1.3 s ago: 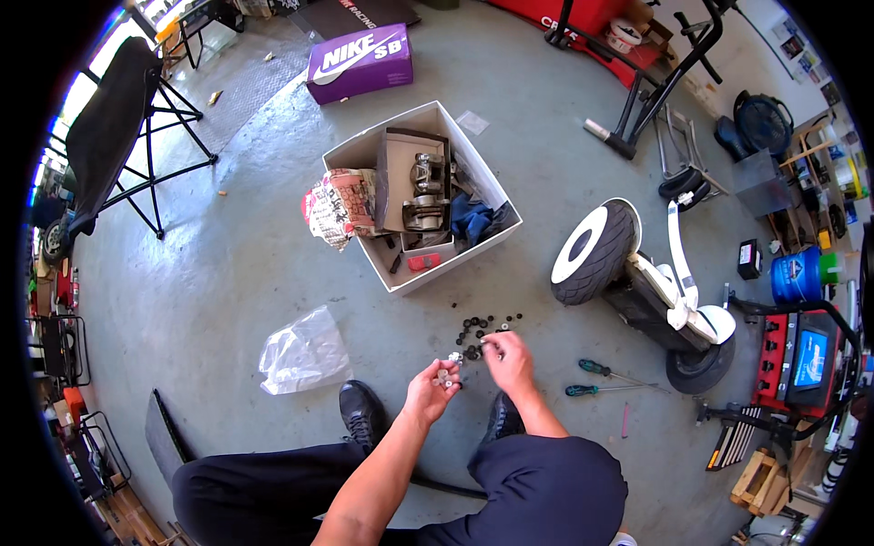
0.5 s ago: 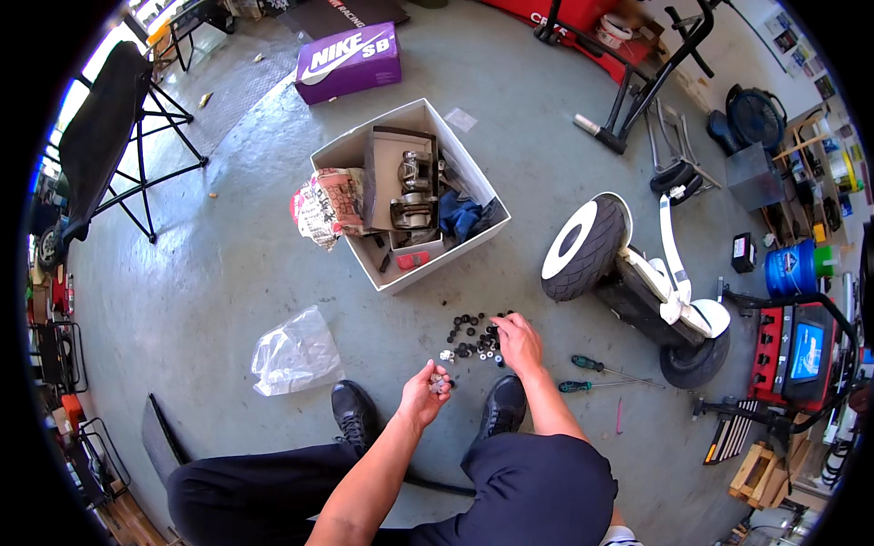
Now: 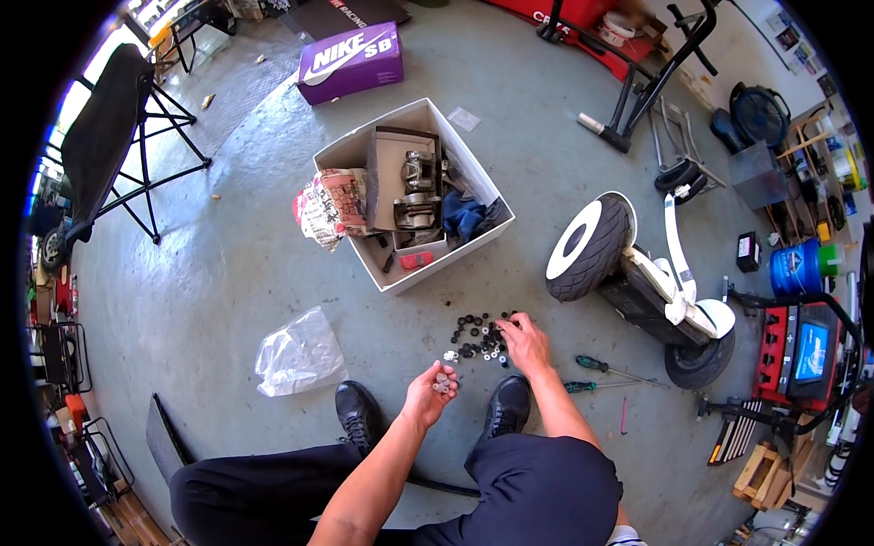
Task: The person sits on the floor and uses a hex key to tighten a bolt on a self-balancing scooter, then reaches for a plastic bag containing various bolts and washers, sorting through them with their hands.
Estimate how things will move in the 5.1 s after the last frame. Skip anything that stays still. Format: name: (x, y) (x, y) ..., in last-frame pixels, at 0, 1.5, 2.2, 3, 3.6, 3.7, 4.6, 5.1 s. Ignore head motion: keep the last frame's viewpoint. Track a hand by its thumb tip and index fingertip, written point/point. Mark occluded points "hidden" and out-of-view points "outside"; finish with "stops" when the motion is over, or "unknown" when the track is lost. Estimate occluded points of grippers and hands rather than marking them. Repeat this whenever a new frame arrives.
handful of white washers: (442, 384) (439, 384) (423, 392) (432, 391) (445, 395) stops
left hand: (435, 362)/(448, 371) (430, 365)/(446, 368) (417, 371)/(428, 378) (427, 369)/(440, 378) (439, 373)/(452, 381) stops
right hand: (506, 333)/(503, 324) (464, 362)/(469, 357) (453, 371)/(452, 363) (469, 360)/(478, 355) (478, 368)/(484, 361) (489, 365)/(493, 355) (455, 385)/(463, 375) (494, 356)/(503, 354)

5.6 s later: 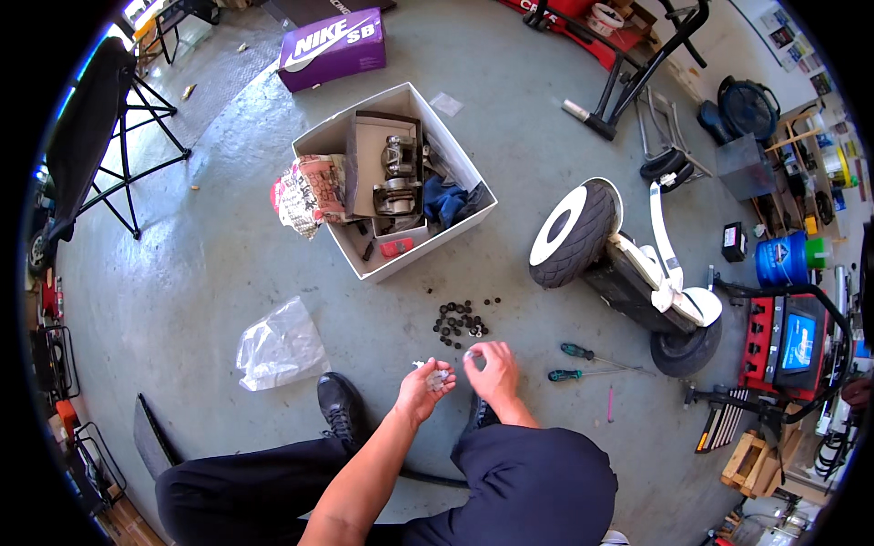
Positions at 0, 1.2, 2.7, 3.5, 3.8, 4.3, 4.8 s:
handful of white washers: (437, 379) (432, 374) (436, 352) (470, 326) (459, 322) (445, 329) (434, 344)
large crumpled clear plastic bag: (280, 348) (280, 348) (280, 348) (280, 348) (280, 348) (262, 348) (383, 331)
left hand: (430, 358)/(444, 365) (425, 355)/(442, 358) (417, 329)/(440, 331) (492, 327)/(488, 299) (276, 345)/(259, 363) (263, 352)/(255, 366) (386, 354)/(380, 368)
right hand: (469, 357)/(475, 352) (480, 335)/(485, 331) (482, 333)/(471, 323) (489, 295)/(471, 284) (470, 292)/(450, 294) (454, 297)/(432, 302) (426, 318)/(409, 328)

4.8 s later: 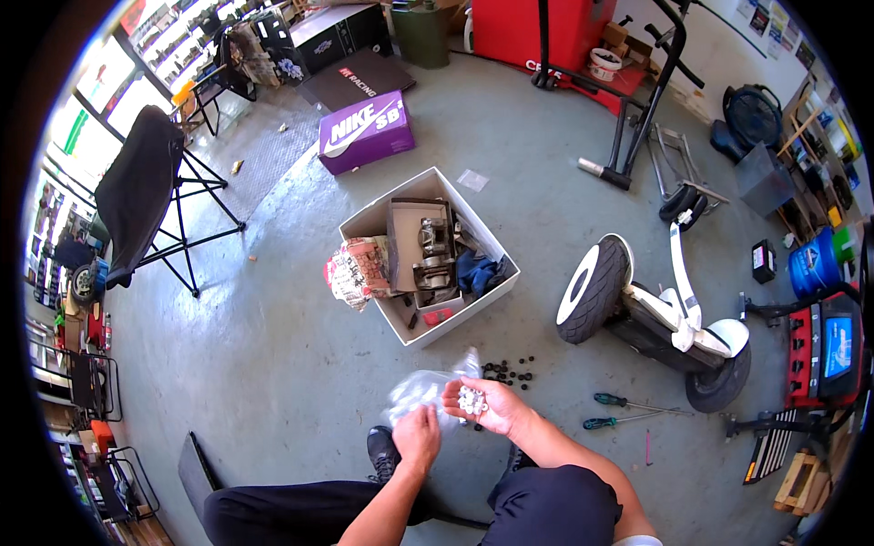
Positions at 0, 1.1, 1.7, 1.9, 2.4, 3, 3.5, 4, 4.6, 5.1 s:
handful of white washers: (472, 400) (498, 409) (482, 382) (483, 385) (450, 376) hidden hidden hidden hidden hidden
large crumpled clear plastic bag: (429, 389) (465, 391) (485, 380) (490, 387) (459, 387) (320, 355) (334, 352) stops
left hand: (432, 409)/(426, 422) (470, 405)/(461, 419) (497, 408)/(490, 424) (497, 407)/(492, 423) (449, 398)/(446, 418) (322, 379)/(325, 394) (455, 408)/(467, 415) (459, 405)/(470, 414) (455, 399)/(470, 404) (439, 401)/(454, 404)
right hand: (466, 377)/(450, 386) (493, 388)/(480, 392) (496, 362)/(486, 369) (501, 357)/(494, 370) (494, 378)/(499, 360) (522, 407)/(529, 401) (487, 409)/(495, 405) (494, 405)/(502, 398) (483, 405)/(490, 397) (474, 391)/(475, 383)

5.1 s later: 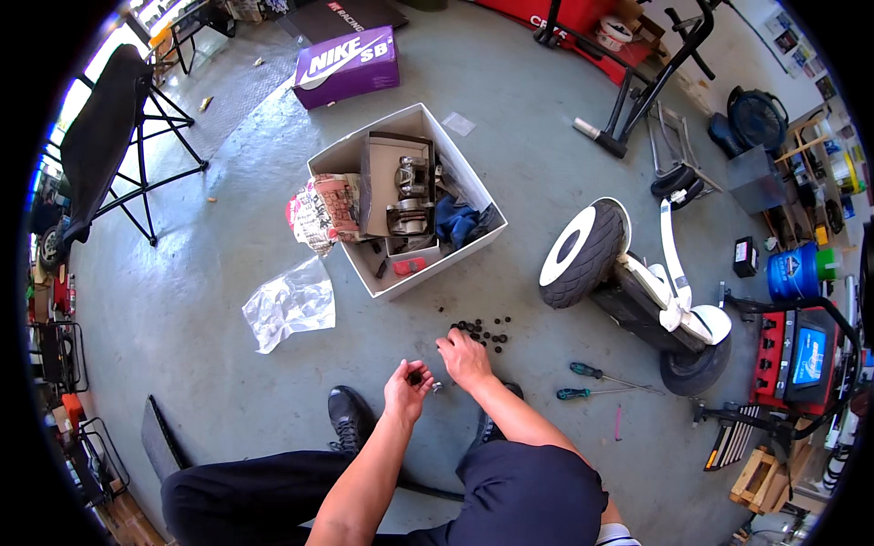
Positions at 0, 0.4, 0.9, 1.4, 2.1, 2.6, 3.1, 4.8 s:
handful of black rubber washers: (477, 333) (412, 372) (425, 369) (433, 367) (442, 375) (440, 382) (439, 378) (429, 370)
left hand: (402, 360)/(418, 364) (401, 357)/(415, 361) (416, 352)/(428, 358) (423, 352)/(440, 354) (434, 359)/(450, 361) (433, 363)/(447, 367) (432, 358)/(447, 362) (421, 354)/(438, 351)
right hand: (441, 351)/(442, 342) (440, 313)/(445, 304) (510, 320)/(513, 311) (490, 324)/(494, 319) (462, 362)/(466, 350) (482, 336)/(487, 328) (483, 333)/(486, 324) (488, 341)/(493, 332)

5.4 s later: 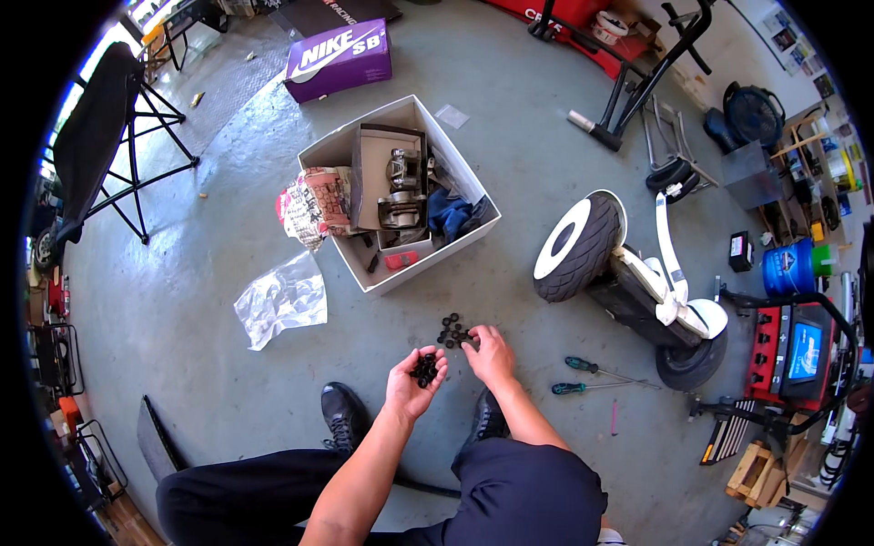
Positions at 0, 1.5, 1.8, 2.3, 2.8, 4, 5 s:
left hand: (414, 351)/(430, 349) (414, 352)/(427, 355) (414, 352)/(427, 355) (412, 351)/(426, 354) (418, 348)/(432, 352) (398, 350)/(412, 354) (403, 351)/(416, 356)
right hand: (468, 340)/(473, 336) (473, 333)/(470, 325) (468, 329)/(468, 325) (464, 317)/(461, 305) (461, 316)/(462, 303) (463, 341)/(462, 332) (452, 343)/(457, 334)

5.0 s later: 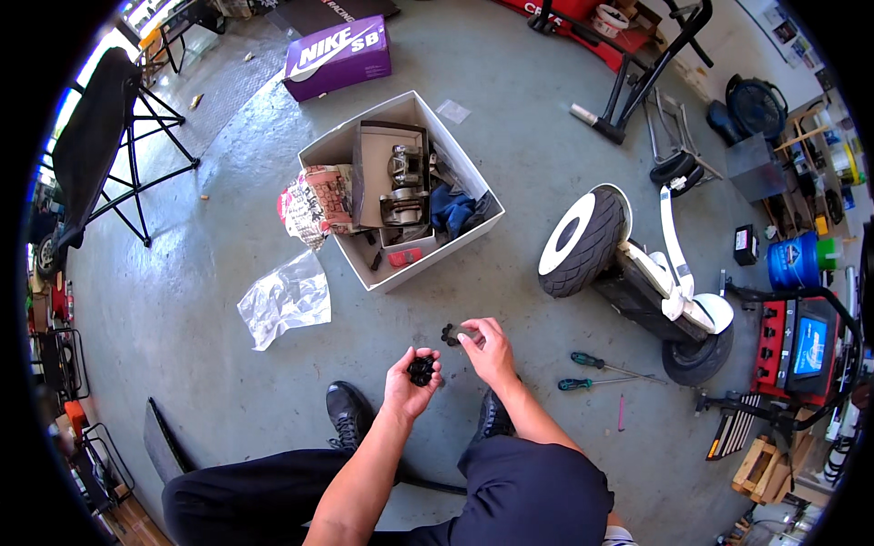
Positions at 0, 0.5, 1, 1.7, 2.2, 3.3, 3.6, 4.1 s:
handful of black rubber washers: (421, 370) (421, 371) (418, 370) (417, 370) (413, 371) (389, 336) (409, 343) (456, 359)
white cardboard box of parts: (402, 191) (402, 191) (402, 191) (402, 191) (402, 191) (415, 231) stops
left hand: (409, 349)/(423, 353) (410, 348)/(425, 354) (407, 347)/(423, 353) (407, 347)/(421, 354) (403, 348)/(416, 353) (376, 299)/(386, 317) (397, 302)/(408, 324) (459, 313)/(495, 300)
right hand: (459, 340)/(463, 331) (446, 351)/(446, 338) (435, 357)/(438, 347) (443, 338)/(446, 330) (439, 348)/(444, 337) (459, 305)/(462, 300) (492, 244)/(490, 243) (598, 277)/(592, 260)

